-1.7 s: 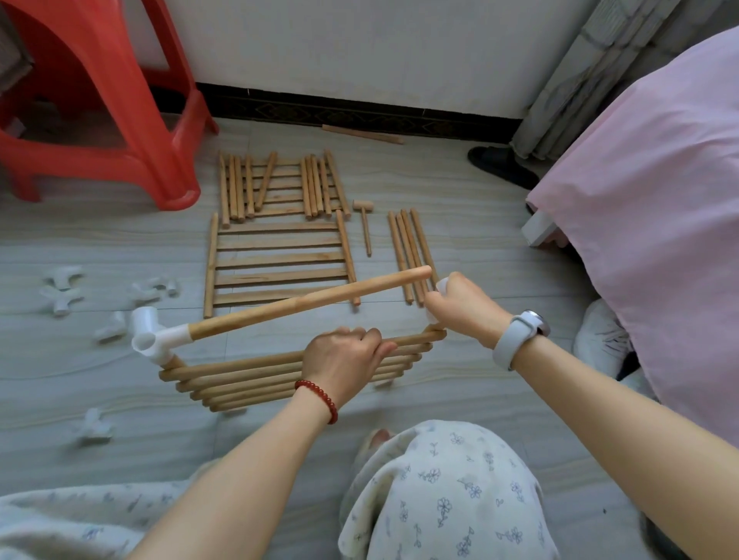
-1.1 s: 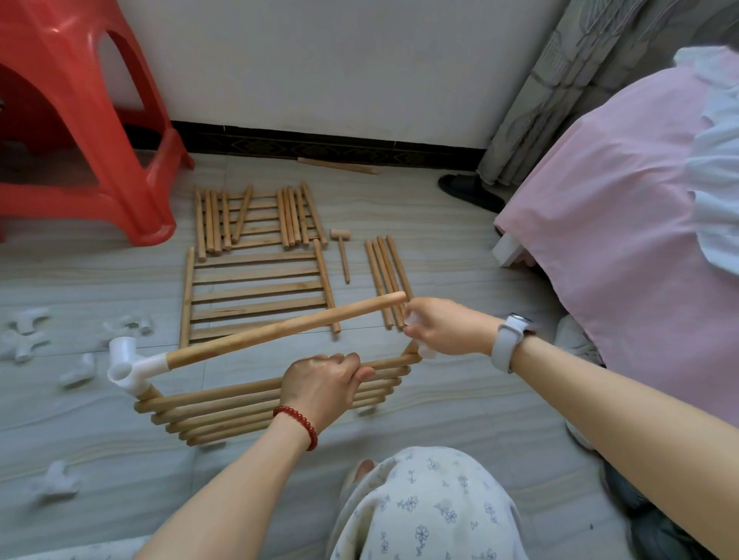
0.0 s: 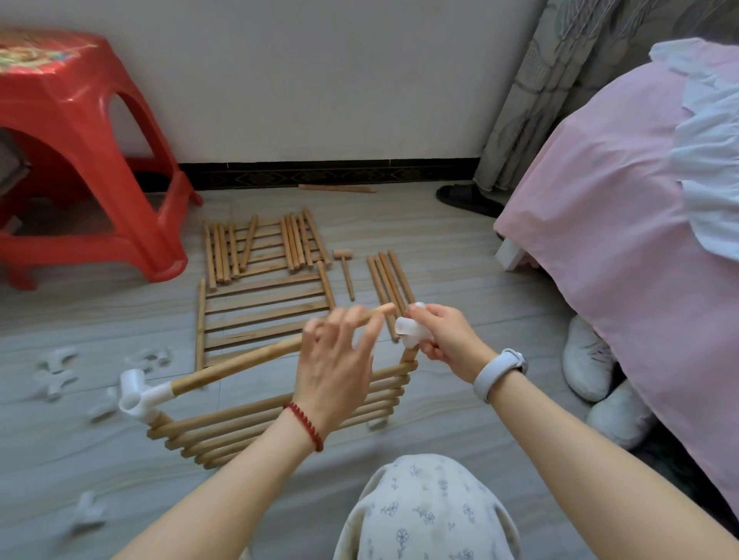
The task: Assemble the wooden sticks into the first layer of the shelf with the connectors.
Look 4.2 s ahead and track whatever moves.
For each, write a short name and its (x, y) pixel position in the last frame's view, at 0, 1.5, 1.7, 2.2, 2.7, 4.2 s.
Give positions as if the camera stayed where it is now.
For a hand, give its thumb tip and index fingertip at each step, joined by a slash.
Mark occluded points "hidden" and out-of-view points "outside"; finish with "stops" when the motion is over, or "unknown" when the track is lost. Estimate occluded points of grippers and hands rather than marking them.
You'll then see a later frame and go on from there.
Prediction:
slatted wooden shelf panel: (289, 418) (284, 438) (285, 438) (300, 428) (321, 412) (322, 419)
round wooden rod: (283, 348) (270, 372) (267, 373) (269, 364) (272, 357) (224, 455)
white plastic corner connector: (412, 329) (396, 335) (395, 351) (399, 323) (399, 339) (226, 407)
white plastic corner connector: (141, 397) (122, 401) (121, 396) (129, 399) (150, 379) hidden
left hand: (361, 349)/(369, 314) (360, 366)/(360, 351) (367, 352)/(367, 341) (415, 333)/(424, 311) (410, 320)/(411, 331) (204, 388)/(216, 373)
right hand: (409, 305)/(401, 318) (391, 317)/(397, 339) (394, 319)/(393, 344) (407, 385)/(395, 387) (396, 355)/(383, 361) (247, 412)/(274, 401)

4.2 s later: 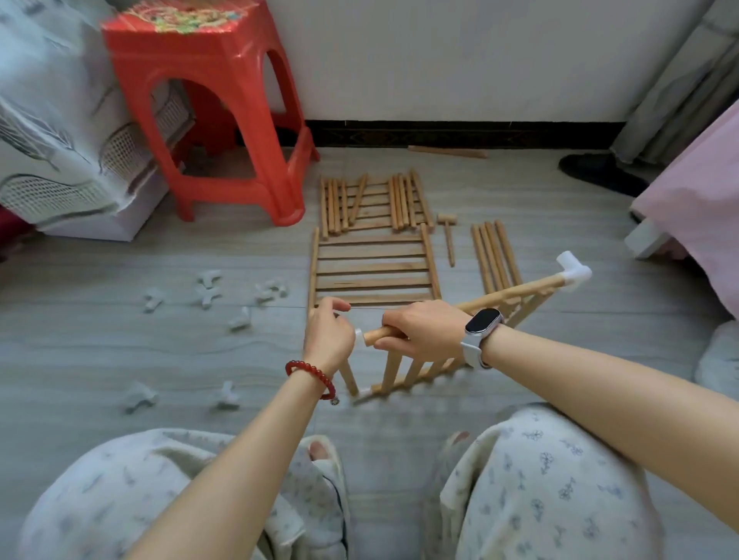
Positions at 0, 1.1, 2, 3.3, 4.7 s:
slatted wooden shelf panel: (436, 360) (456, 364) (448, 346) (323, 317) (320, 300)
round wooden rod: (346, 372) (357, 368) (353, 357) (313, 281) (316, 270)
white plastic corner connector: (351, 334) hidden (354, 330) (430, 273) (427, 270)
white plastic corner connector: hidden hidden hidden (200, 278) (221, 260)
white plastic corner connector: (573, 271) (597, 309) (585, 299) hidden hidden
left hand: (336, 313)/(345, 304) (328, 299)/(332, 299) (328, 289)/(332, 295) (414, 254)/(403, 265) (399, 230)/(390, 259)
right hand: (373, 339)/(393, 336) (371, 336)/(392, 337) (400, 324)/(422, 327) (441, 250)/(422, 252) (431, 220)/(422, 224)

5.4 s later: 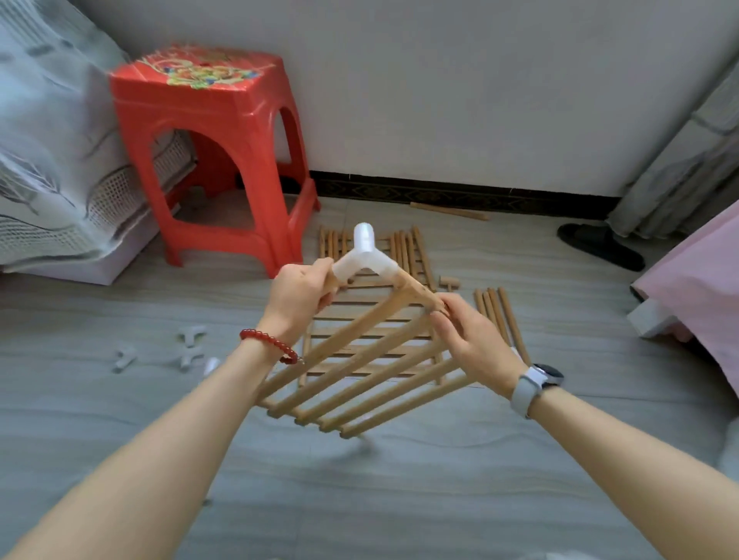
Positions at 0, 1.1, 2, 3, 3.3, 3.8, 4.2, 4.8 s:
slatted wooden shelf panel: (369, 364) (335, 429) (350, 411) (427, 383) (419, 441) (422, 442) (420, 440) (405, 425)
round wooden rod: (303, 312) (265, 404) (292, 376) (385, 423) (404, 500) (405, 505) (406, 495) (403, 473)
round wooden rod: (483, 312) (483, 312) (480, 326) (466, 260) (421, 315) (467, 369) (465, 370) (450, 378)
white plastic corner connector: (365, 256) (294, 340) (308, 336) (319, 390) (320, 486) (321, 490) (324, 482) (325, 478)
white plastic corner connector: hidden (230, 498) hidden (458, 463) (488, 522) (486, 525) (487, 517) (479, 478)
white plastic corner connector: hidden (411, 374) (429, 374) (349, 291) (326, 367) (327, 366) (327, 364) (308, 374)
white plastic corner connector: hidden hidden hidden (582, 419) (596, 421) (588, 425) (586, 425) (559, 389)
left hand: (332, 255)/(333, 304) (229, 441)/(232, 438) (428, 376)/(426, 363) (368, 285)/(371, 280) (324, 362)/(337, 355) (316, 352)/(334, 354) (318, 350)/(334, 344) (303, 341)/(326, 372)
right hand: (426, 310)/(418, 306) (296, 512)/(302, 501) (486, 361)/(490, 360) (476, 288)/(471, 279) (427, 329)/(418, 310) (428, 371)/(430, 363) (423, 368)/(428, 360) (409, 384)/(409, 377)

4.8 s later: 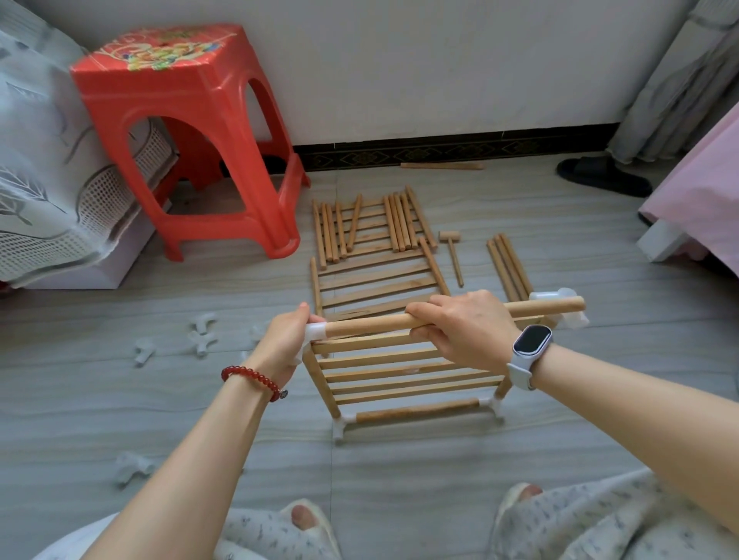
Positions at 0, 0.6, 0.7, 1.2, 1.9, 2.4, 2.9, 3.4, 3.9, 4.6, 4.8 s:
slatted wooden shelf panel: (413, 367) (411, 367) (415, 372) (449, 370) (425, 383) (416, 381) (415, 394) (407, 397) (392, 393) stops
round wooden rod: (417, 411) (419, 408) (423, 410) (441, 413) (436, 425) (422, 429) (421, 445) (422, 447) (419, 432) (433, 447) (431, 447)
round wooden rod: (453, 316) (447, 315) (450, 319) (455, 319) (441, 332) (430, 327) (425, 345) (410, 354) (402, 356) (412, 353) (410, 352)
white plastic corner connector: (342, 425) (345, 423) (347, 428) (353, 426) (363, 423) hidden hidden hidden hidden hidden hidden
white plastic corner connector: (492, 405) (494, 399) (498, 402) (520, 404) (517, 431) (505, 430) (497, 457) (490, 447) (484, 426) (503, 457) (501, 459)
white plastic corner connector: (313, 333) (317, 331) (320, 334) (303, 337) (278, 336) (273, 341) (281, 326) (267, 349) (261, 365) (277, 332) (275, 329)
white plastic corner connector: (562, 307) (558, 299) (559, 300) (548, 297) (541, 350) (523, 320) (545, 352) (529, 339) (530, 345) (536, 348) (521, 340)
left hand: (304, 303)/(330, 328) (317, 297)/(334, 327) (317, 297)/(330, 326) (503, 307)/(477, 302) (494, 327)/(445, 339) (498, 330)/(455, 331) (491, 363)/(455, 361) (453, 338)/(459, 342) (445, 340)/(452, 341) (435, 379)/(448, 374) (432, 379)/(442, 372)
right hand: (412, 325)/(412, 321) (393, 323)/(387, 315) (399, 320)/(390, 312) (560, 293)/(535, 289) (522, 370)/(505, 331) (532, 329)/(522, 317) (534, 361)/(524, 353) (527, 337)/(527, 343) (534, 339)/(514, 343) (522, 361)/(519, 340) (501, 335)/(516, 332)

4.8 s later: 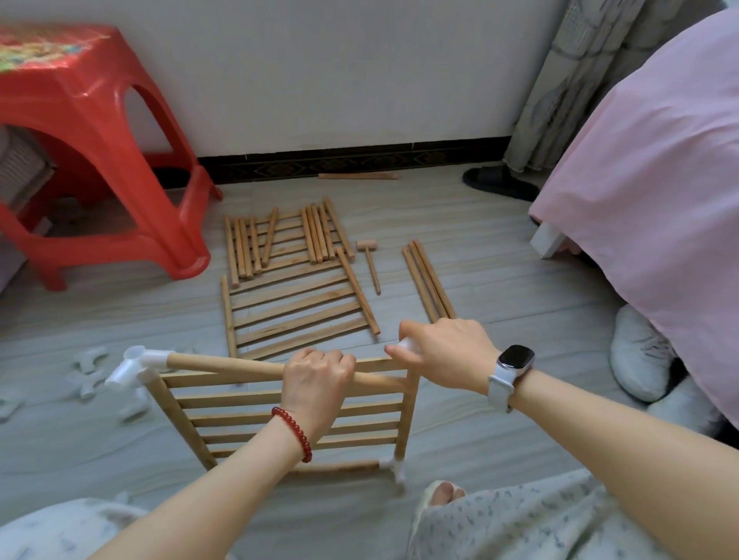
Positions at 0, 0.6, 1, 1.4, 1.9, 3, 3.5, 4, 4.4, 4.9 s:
slatted wooden shelf panel: (289, 416) (279, 412) (284, 407) (276, 408) (286, 412) (292, 381) (344, 345) (317, 356) (330, 416) (338, 422)
round wooden rod: (323, 468) (325, 443) (326, 458) (323, 432) (320, 463) (308, 424) (415, 366) (394, 391) (430, 444) (433, 450)
round wooden rod: (289, 373) (269, 377) (283, 369) (272, 378) (272, 371) (240, 345) (284, 307) (198, 365) (219, 442) (222, 434)
white plastic corner connector: hidden hidden hidden hidden hidden (227, 473) (217, 401) (228, 449) (236, 485) (243, 479)
white plastic corner connector: (393, 468) (386, 420) (389, 442) (378, 411) (386, 438) (384, 390) (370, 412) (361, 417) (417, 469) (417, 470)
white plastic corner connector: (136, 365) (108, 413) (125, 382) (109, 423) (110, 406) (78, 413) hidden hidden hidden hidden
white plastic corner connector: (405, 346) (397, 330) (394, 321) (403, 329) (396, 292) (377, 291) (349, 248) (214, 304) (210, 378) (210, 378)
left hand: (331, 394)/(338, 387) (323, 376)/(328, 368) (327, 381)/(336, 365) (328, 376)/(334, 364) (314, 388)/(328, 371) (336, 301)/(325, 304) (329, 290)/(317, 314) (225, 270)/(217, 283) (179, 351)/(203, 378) (174, 335)/(195, 374)
right hand: (384, 344)/(403, 339) (372, 322)/(385, 318) (378, 313)/(394, 319) (380, 329)/(387, 321) (371, 299)/(379, 284) (362, 292)/(356, 278) (371, 246)/(356, 215) (254, 283)/(236, 261) (257, 361)/(255, 360) (243, 382)/(255, 375)

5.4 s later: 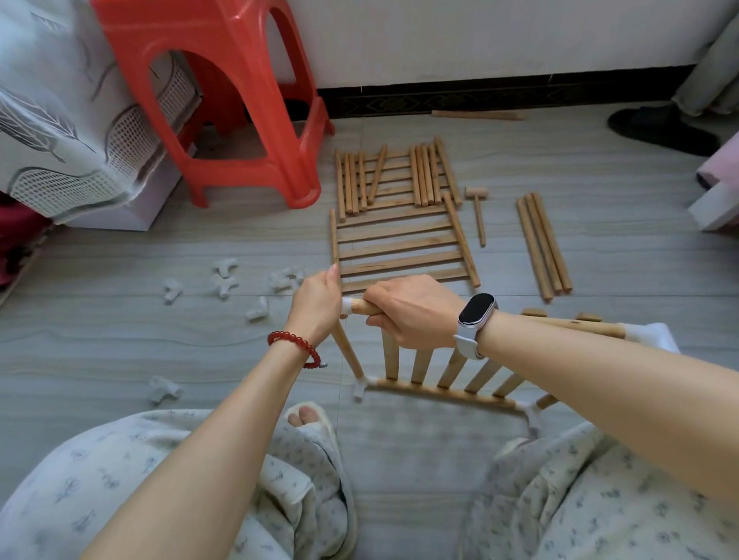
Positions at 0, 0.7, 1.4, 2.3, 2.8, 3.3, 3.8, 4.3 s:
slatted wooden shelf panel: (448, 360) (454, 355) (454, 332) (429, 248) (395, 303) (395, 295) (421, 351) (421, 366)
round wooden rod: (547, 401) (551, 387) (551, 372) (447, 296) (405, 339) (402, 345) hidden hidden
round wooden rod: (346, 349) (350, 345) (346, 326) (373, 224) (375, 273) (381, 250) (410, 285) (423, 307)
white plastic corner connector: (363, 387) (365, 379) (349, 365) (373, 295) hidden hidden hidden hidden
white plastic corner connector: (529, 413) (528, 400) (512, 398) (531, 296) (474, 346) (476, 355) hidden hidden
white plastic corner connector: hidden hidden hidden (254, 246) (252, 273) (267, 249) (322, 287) (344, 306)
white plastic corner connector: (343, 306) (349, 303) (350, 266) (524, 203) (511, 283) (508, 296) (507, 305) (505, 312)
bunch of three wooden rods: (544, 246) (544, 246) (544, 246) (544, 246) (544, 246) (544, 246) (544, 246) (524, 216)
left hand: (332, 257)/(340, 293) (345, 286)/(366, 280) (337, 223)/(366, 236) (446, 204)/(453, 198) (456, 268)/(442, 271) (463, 243)/(450, 237) (447, 265)/(452, 260) (450, 323)/(439, 303)
right hand: (366, 312)/(376, 306) (399, 307)/(419, 297) (406, 272)/(424, 267) (535, 107)/(487, 149) (517, 202)/(486, 221) (474, 240)/(468, 234) (477, 264)/(474, 265) (531, 270)/(545, 250)

